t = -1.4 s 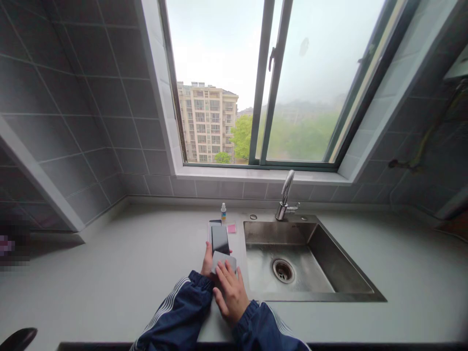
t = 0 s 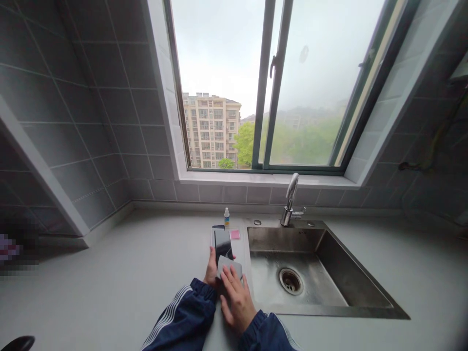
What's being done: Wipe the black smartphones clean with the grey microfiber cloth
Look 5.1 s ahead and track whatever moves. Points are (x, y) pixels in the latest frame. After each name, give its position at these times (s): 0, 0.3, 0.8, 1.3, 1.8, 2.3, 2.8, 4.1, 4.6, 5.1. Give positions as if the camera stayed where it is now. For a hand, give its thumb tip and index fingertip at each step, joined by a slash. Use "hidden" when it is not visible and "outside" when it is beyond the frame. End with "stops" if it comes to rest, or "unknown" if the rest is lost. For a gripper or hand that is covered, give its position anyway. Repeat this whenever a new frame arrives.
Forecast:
black smartphone with square corners: (224, 253) (224, 254) (223, 254) (224, 252) (228, 243) stops
grey microfiber cloth: (230, 268) (229, 268) (228, 267) (229, 256) (232, 241) (228, 249) (227, 246) (233, 237) stops
left hand: (214, 247)/(235, 254) (214, 246)/(234, 252) (212, 247)/(234, 252) (214, 246)/(233, 248) (221, 239)/(234, 239) (221, 240)/(235, 243) (223, 241)/(233, 243) (226, 242)/(235, 239) stops
right hand: (229, 298)/(221, 273) (230, 298)/(221, 272) (227, 295)/(218, 271) (226, 282)/(222, 261) (231, 262)/(228, 245) (231, 265)/(224, 253) (226, 266)/(221, 249) (236, 255)/(232, 240) unknown

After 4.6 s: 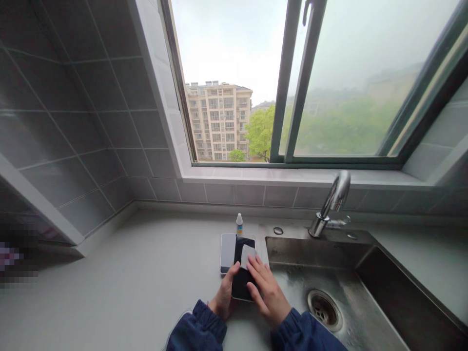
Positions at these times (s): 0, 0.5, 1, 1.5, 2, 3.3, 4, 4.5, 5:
grey microfiber cloth: (249, 258) (249, 259) (249, 259) (247, 261) (244, 272) (246, 273) (250, 262) (245, 283) (246, 276)
left hand: (239, 264)/(252, 261) (239, 263)/(253, 261) (240, 262)/(255, 263) (238, 261)/(254, 261) (233, 258)/(252, 260) (232, 258)/(251, 259) (233, 258)/(251, 257) (228, 256)/(252, 260) (231, 262)/(261, 271)

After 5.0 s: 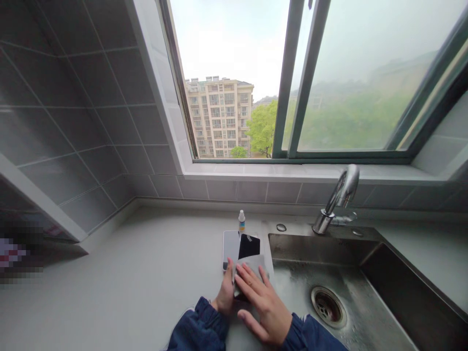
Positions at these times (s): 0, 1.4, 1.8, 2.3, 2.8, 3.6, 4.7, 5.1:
black smartphone with square corners: (247, 265) (252, 276) (238, 263) (253, 280) (250, 275) (248, 273) (249, 270) (252, 277)
grey microfiber cloth: (249, 274) (260, 261) (247, 279) (263, 259) (253, 262) (255, 264) (254, 278) (259, 282)
left hand: (233, 259)/(264, 268) (245, 266)/(258, 261) (228, 255)/(247, 252) (243, 266)/(268, 276) (244, 266)/(265, 266) (241, 263)/(260, 265) (236, 258)/(255, 256) (237, 260)/(260, 260)
right hand: (243, 313)/(236, 278) (259, 279)/(255, 257) (250, 302)/(239, 289) (263, 278)/(257, 258) (248, 299)/(246, 265) (253, 292)/(244, 271) (248, 300)/(240, 274) (259, 293)/(249, 278)

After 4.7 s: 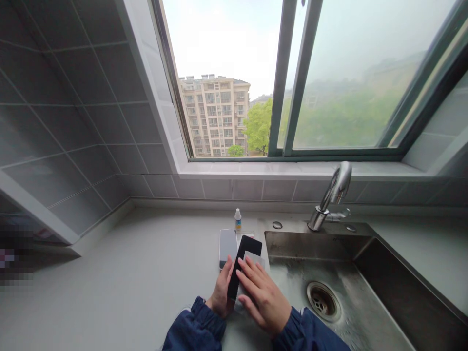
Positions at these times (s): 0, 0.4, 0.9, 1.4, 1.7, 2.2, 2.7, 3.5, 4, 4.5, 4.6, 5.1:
black smartphone with square corners: (245, 268) (248, 275) (248, 277) (247, 273) (249, 280) (243, 273) (239, 269) (236, 263) (248, 277) (252, 285) stops
grey microfiber cloth: (250, 276) (255, 280) (256, 258) (245, 268) (254, 260) (248, 264) (243, 270) (243, 267) (255, 256) (257, 257) (258, 255) (255, 259)
left hand: (232, 257)/(251, 254) (234, 258)/(256, 257) (232, 258)/(256, 261) (231, 256)/(257, 260) (233, 259)/(258, 261) (229, 257)/(252, 256) (227, 255)/(250, 254) (225, 254)/(249, 257) (241, 266)/(262, 281) unknown
right hand: (244, 297)/(236, 272) (255, 290)/(245, 275) (257, 275)/(252, 255) (244, 298)/(237, 275) (255, 278)/(250, 256) (249, 290)/(241, 270) (243, 316)/(236, 284) (245, 313)/(238, 279) (255, 279)/(252, 253) (249, 286)/(248, 258) (254, 278)/(253, 253) (249, 287)/(247, 259)

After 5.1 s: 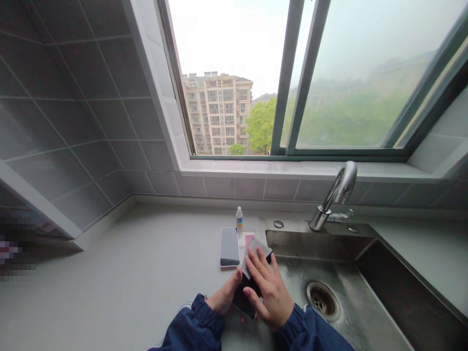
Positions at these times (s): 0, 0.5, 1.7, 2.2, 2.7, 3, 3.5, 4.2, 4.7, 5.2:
black smartphone with square corners: (253, 282) (243, 268) (250, 279) (249, 277) (243, 269) (240, 266) (235, 259) (238, 258) (244, 256) (248, 254)
grey microfiber cloth: (256, 257) (245, 263) (255, 255) (259, 254) (255, 255) (249, 260) (246, 268) (257, 305) (263, 305) (269, 304)
left hand: (241, 268)/(260, 271) (229, 254)/(253, 256) (243, 272)/(256, 258) (243, 273)/(252, 253) (226, 255)/(254, 260) (224, 253)/(251, 255) (221, 249)/(242, 246) (234, 251)/(244, 253) (227, 249)/(226, 245) (231, 256)/(221, 237)
right hand: (249, 284)/(248, 256) (242, 301)/(236, 272) (246, 286)/(247, 257) (255, 274)/(256, 249) (254, 282)/(250, 258) (251, 291)/(244, 267) (247, 291)/(237, 285) (249, 272)/(240, 293) unknown

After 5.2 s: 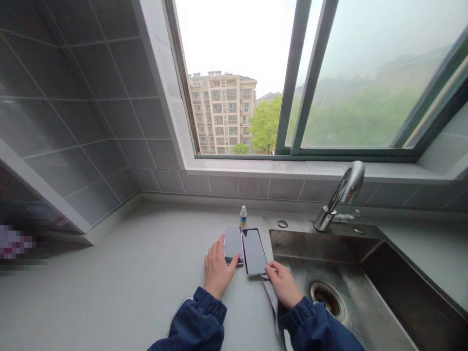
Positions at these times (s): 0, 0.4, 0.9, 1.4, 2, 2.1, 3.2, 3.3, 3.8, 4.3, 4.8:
black smartphone with rounded corners: (233, 245) (235, 247) (231, 248) (227, 240) (236, 262) (236, 266) (247, 275) (246, 274) (242, 266) stops
grey microfiber cloth: (273, 302) (272, 308) (273, 306) (274, 307) (276, 305) (278, 303) (256, 265) (254, 265) (247, 268) (247, 272) (250, 270)
left hand: (236, 254)/(226, 236) (231, 249)/(219, 233) (226, 249)/(215, 237) (221, 246)/(218, 235) (234, 253)/(243, 245) (234, 253)/(248, 251) (239, 251)/(259, 257) (238, 251)/(257, 254) (238, 254)/(249, 254) (240, 255)/(247, 252) (239, 257)/(244, 250)
right hand: (265, 265)/(262, 266) (260, 272)/(263, 257) (261, 271)/(263, 256) (262, 269)/(263, 257) (264, 264)/(261, 263) (265, 262)/(262, 262) (259, 288)/(249, 268) (258, 292)/(244, 274) (248, 305)/(235, 282) (258, 268)/(265, 254) (258, 273)/(258, 259)

